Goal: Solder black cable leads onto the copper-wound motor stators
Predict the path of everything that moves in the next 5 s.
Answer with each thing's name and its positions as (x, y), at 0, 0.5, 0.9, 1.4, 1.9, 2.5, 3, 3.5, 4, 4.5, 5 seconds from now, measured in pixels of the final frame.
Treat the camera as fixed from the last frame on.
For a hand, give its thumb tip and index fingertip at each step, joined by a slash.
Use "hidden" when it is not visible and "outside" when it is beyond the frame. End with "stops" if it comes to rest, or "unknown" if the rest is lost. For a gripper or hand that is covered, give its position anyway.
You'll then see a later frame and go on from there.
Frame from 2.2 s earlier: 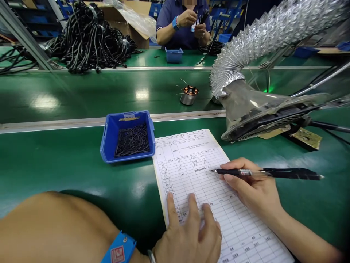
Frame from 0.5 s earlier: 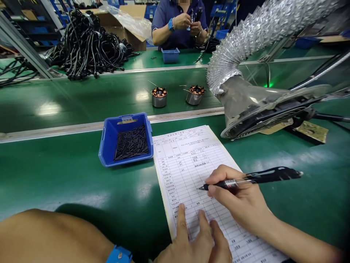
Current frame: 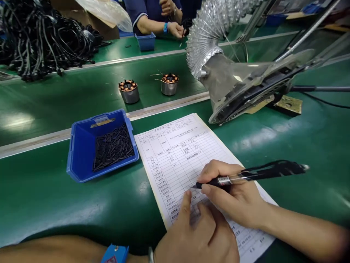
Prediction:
black ballpoint pen: (249, 176) (249, 179) (247, 181) (247, 179) (256, 158) (254, 158) (259, 170) stops
left hand: (221, 234)/(225, 223) (228, 262)/(231, 230) (228, 262)/(231, 230) (226, 258)/(230, 228) (225, 249)/(229, 230) (248, 225)/(246, 212) (243, 224)/(249, 214) (245, 224)/(250, 216) (242, 222)/(248, 214) (245, 224)/(250, 216) (241, 228)/(252, 218)
right hand: (205, 185)/(204, 188) (206, 188)/(208, 193) (205, 190)/(207, 197) (207, 188)/(209, 193) (217, 172)/(220, 173) (219, 169)/(219, 169) (222, 179)/(220, 180) (220, 179)/(219, 181) (221, 180)/(219, 183) stops

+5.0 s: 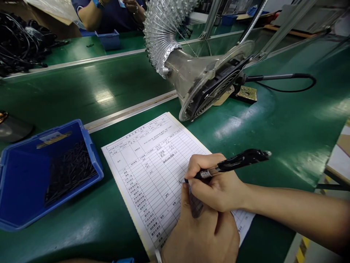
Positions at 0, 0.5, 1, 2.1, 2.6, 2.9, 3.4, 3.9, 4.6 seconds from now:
black ballpoint pen: (226, 167) (227, 164) (229, 161) (228, 164) (230, 163) (229, 153) (233, 153) (237, 153) (237, 153)
left hand: (220, 225)/(228, 211) (222, 225)/(226, 205) (224, 227)/(225, 203) (220, 237)/(227, 214) (220, 235)/(226, 210) (222, 228)/(225, 204) (221, 223)/(229, 207) (221, 225)/(229, 207) (229, 225)/(233, 205)
right hand: (197, 182)/(195, 186) (199, 179)/(198, 182) (202, 176)/(199, 178) (202, 176)/(200, 180) (203, 178)/(201, 180) (207, 166)/(205, 168) (208, 167)/(207, 170) (209, 167)/(207, 170) (211, 168)/(211, 170)

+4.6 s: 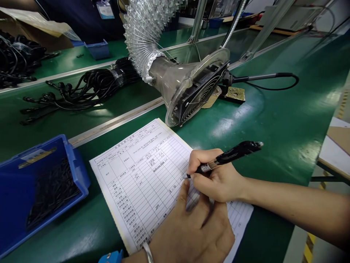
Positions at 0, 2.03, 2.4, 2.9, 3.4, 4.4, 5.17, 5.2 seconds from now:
black ballpoint pen: (223, 160) (63, 184) (94, 201) (92, 207) (90, 213) (100, 189) (99, 198) (99, 198)
tied bundle of black cables: (96, 86) (96, 86) (96, 86) outside hidden outside hidden hidden
blue bin of black sleeves: (41, 192) (21, 203) (40, 212) (39, 219) (38, 226) (47, 201) (54, 215) (53, 216)
right hand: (199, 176)/(199, 179) (66, 184)/(54, 168) (78, 197)/(78, 186) unknown

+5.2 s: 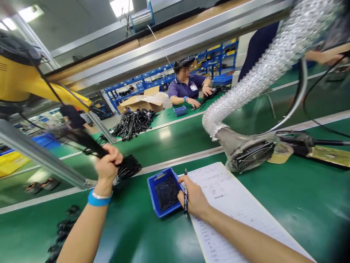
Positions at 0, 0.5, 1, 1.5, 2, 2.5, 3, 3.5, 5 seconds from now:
black ballpoint pen: (186, 193) (186, 194) (186, 189) (287, 224) outside outside outside outside (240, 187)
printed paper form: (234, 214) (234, 214) (234, 214) (234, 214) (234, 214) (234, 214) (281, 260) outside outside
tied bundle of black cables: (119, 165) (106, 203) (86, 262) outside (128, 251) outside stops
right hand: (183, 193)/(179, 184) (181, 193)/(178, 184) (178, 182)/(179, 177) (263, 214)/(260, 210) outside/(289, 239) unknown

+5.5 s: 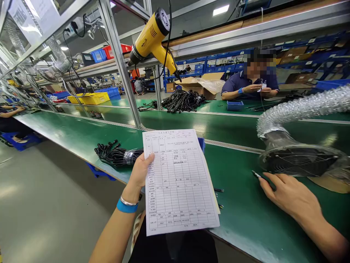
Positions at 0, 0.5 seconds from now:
printed paper form: (178, 182) (129, 143)
left hand: (156, 154)/(158, 150) (115, 129)/(122, 130)
right hand: (262, 179)/(264, 177) (153, 140)/(155, 144)

